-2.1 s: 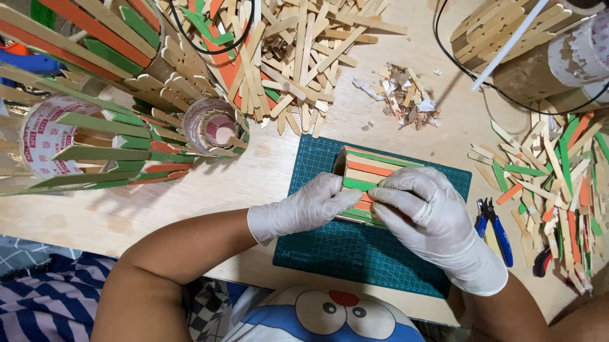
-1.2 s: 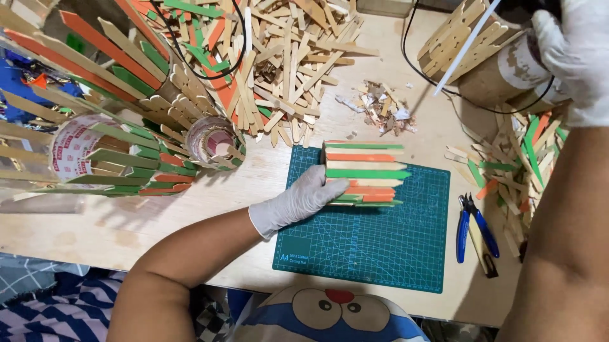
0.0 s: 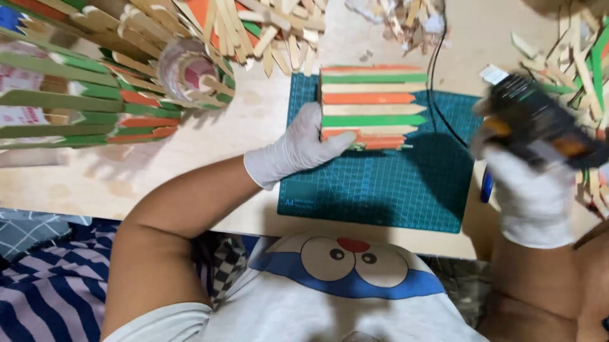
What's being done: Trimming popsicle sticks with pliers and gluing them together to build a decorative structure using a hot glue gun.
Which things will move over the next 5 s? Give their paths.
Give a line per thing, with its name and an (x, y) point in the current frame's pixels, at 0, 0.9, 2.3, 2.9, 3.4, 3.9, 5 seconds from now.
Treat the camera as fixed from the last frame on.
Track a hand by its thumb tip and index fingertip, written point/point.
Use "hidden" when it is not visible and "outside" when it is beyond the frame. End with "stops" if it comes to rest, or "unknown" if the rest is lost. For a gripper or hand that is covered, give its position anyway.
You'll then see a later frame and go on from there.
cylinder covered in orange, green and plain popsicle sticks: (369, 107) (362, 99) (367, 94) stops
black hot glue gun: (538, 122) (428, 156) stops
left hand: (356, 133)/(367, 111) (350, 125)/(361, 103) (343, 129)/(359, 103) (340, 125)/(361, 99) (359, 118)/(367, 110) (353, 112)/(361, 113) (356, 120)/(365, 113)
right hand: (486, 149)/(511, 93) (418, 168)/(424, 152) (416, 167)/(423, 157) (421, 164)/(425, 152) stops

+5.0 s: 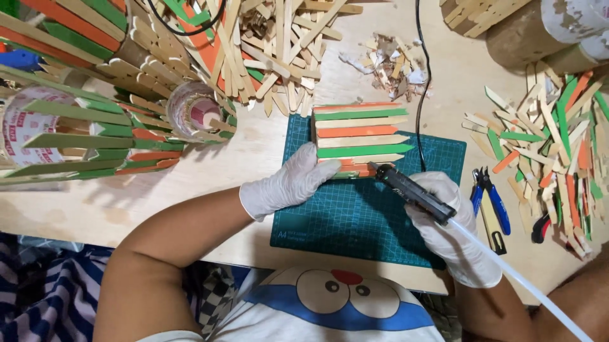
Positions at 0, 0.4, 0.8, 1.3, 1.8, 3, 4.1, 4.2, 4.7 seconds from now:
right hand: (407, 201)/(410, 188) (408, 198)/(412, 185) (409, 192)/(416, 181) (411, 197)/(420, 181) (412, 196)/(416, 187) (409, 197)/(413, 187) (410, 194)/(415, 185) (409, 196)/(415, 185) (410, 203)/(420, 190)

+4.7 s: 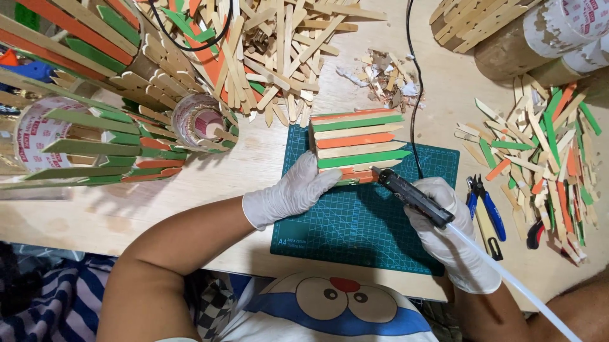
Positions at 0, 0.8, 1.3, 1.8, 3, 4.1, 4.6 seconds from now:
cylinder covered in orange, green and plain popsicle sticks: (358, 147) (353, 145) (359, 161) (361, 156) (359, 159) (362, 166) (366, 168)
black hot glue gun: (415, 198) (478, 165) outside (499, 6) stops
short green popsicle stick piece: hidden hidden hidden hidden (521, 144) (384, 179) (374, 186)
left hand: (351, 172)/(353, 158) (337, 161)/(355, 149) (341, 173)/(359, 156) (341, 172)/(360, 154) (343, 174)/(358, 151) (345, 180)/(357, 170) (351, 182)/(357, 179)
right hand: (406, 210)/(415, 197) (475, 166)/(476, 142) outside unknown

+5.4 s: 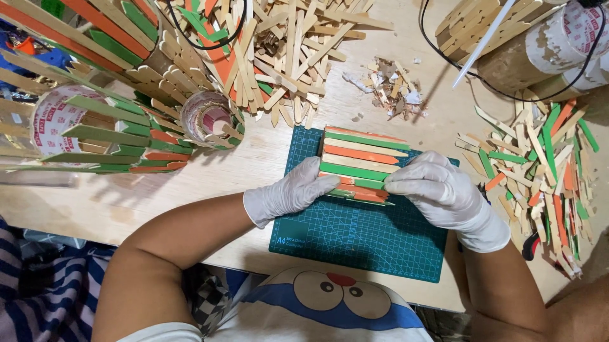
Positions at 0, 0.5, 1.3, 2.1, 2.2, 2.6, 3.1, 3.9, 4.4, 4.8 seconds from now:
left hand: (352, 179)/(356, 176) (351, 177)/(357, 174) (347, 178)/(351, 176) (351, 176)/(358, 172) (350, 176)/(358, 172) (347, 177)/(354, 172) (341, 177)/(356, 160) (348, 177)/(356, 171) (343, 177)/(349, 172) (345, 179)/(352, 176)
right hand: (399, 192)/(389, 189) (402, 191)/(388, 187) (397, 196)/(385, 191) (380, 185)/(374, 184) (382, 184)/(374, 183) (387, 187)/(374, 183) (407, 183)/(376, 180) (383, 196)/(376, 187) (392, 196)/(383, 176) (392, 192)/(384, 175)

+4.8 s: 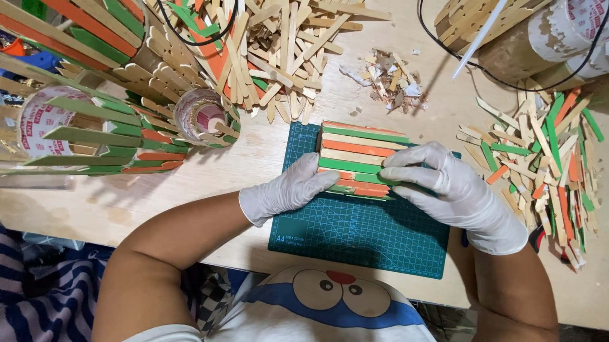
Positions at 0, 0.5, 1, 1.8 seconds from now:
left hand: (344, 176)/(351, 172) (339, 169)/(359, 151) (353, 172)/(359, 168) (340, 171)/(346, 172)

